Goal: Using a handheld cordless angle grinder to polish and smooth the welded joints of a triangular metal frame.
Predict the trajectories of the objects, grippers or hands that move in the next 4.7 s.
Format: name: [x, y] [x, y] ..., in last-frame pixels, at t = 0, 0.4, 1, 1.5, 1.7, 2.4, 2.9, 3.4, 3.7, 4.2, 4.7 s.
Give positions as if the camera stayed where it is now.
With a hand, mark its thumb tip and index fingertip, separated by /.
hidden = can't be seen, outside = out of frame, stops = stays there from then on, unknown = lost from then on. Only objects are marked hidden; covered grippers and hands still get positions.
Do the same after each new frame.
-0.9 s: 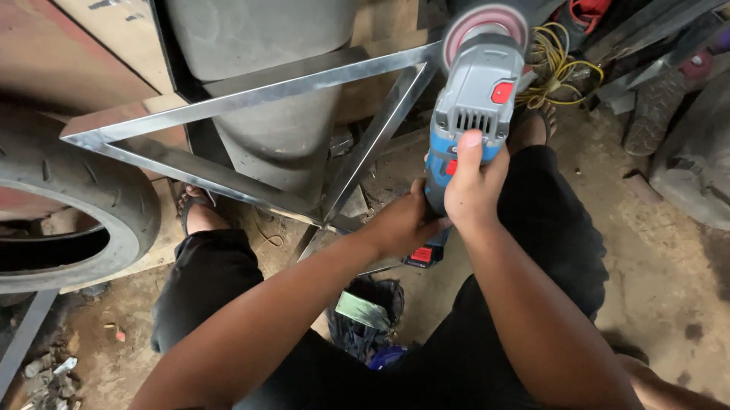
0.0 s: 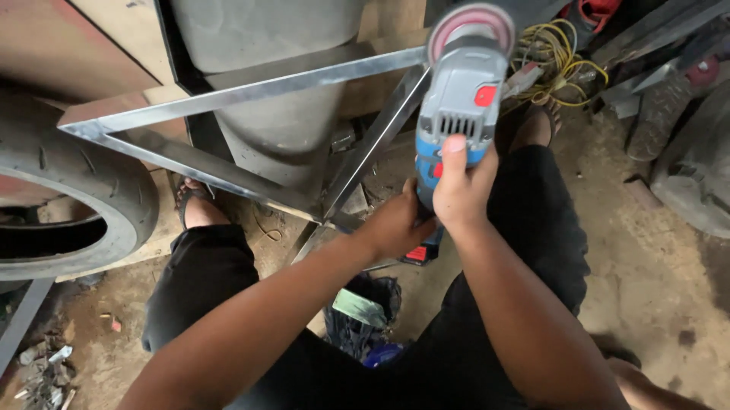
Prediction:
blue and gray cordless angle grinder: [457, 125] [460, 118] [457, 118] [443, 126] [455, 121] [439, 124] [437, 124] [408, 131] [438, 121] [426, 124] [412, 128]
left hand: [441, 224]/[420, 188] [440, 222]/[419, 187] [444, 226]/[417, 196] [444, 226]/[415, 196] [443, 226]/[414, 193] [437, 223]/[407, 194] [438, 224]/[409, 197] [433, 222]/[404, 203] [434, 222]/[405, 192] stops
right hand: [456, 136]/[453, 114] [447, 137]/[447, 120] [452, 129]/[451, 115] [439, 137]/[443, 124] [449, 130]/[450, 118] [433, 133]/[435, 123] [432, 133]/[435, 118] [406, 143]/[418, 126] [433, 129]/[435, 111] [422, 134]/[425, 118] [406, 137]/[413, 119]

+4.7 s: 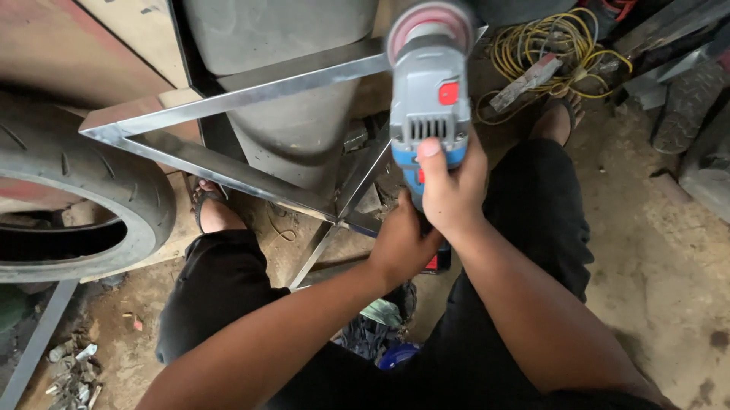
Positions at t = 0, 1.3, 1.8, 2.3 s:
blue and gray cordless angle grinder: [430, 129] [448, 128] [461, 123] [444, 129]
left hand: [449, 221]/[417, 196] [458, 218]/[425, 190] [462, 219]/[432, 192] [459, 219]/[430, 195]
right hand: [426, 138]/[433, 119] [444, 139]/[448, 118] [461, 133]/[462, 114] [443, 137]/[448, 117]

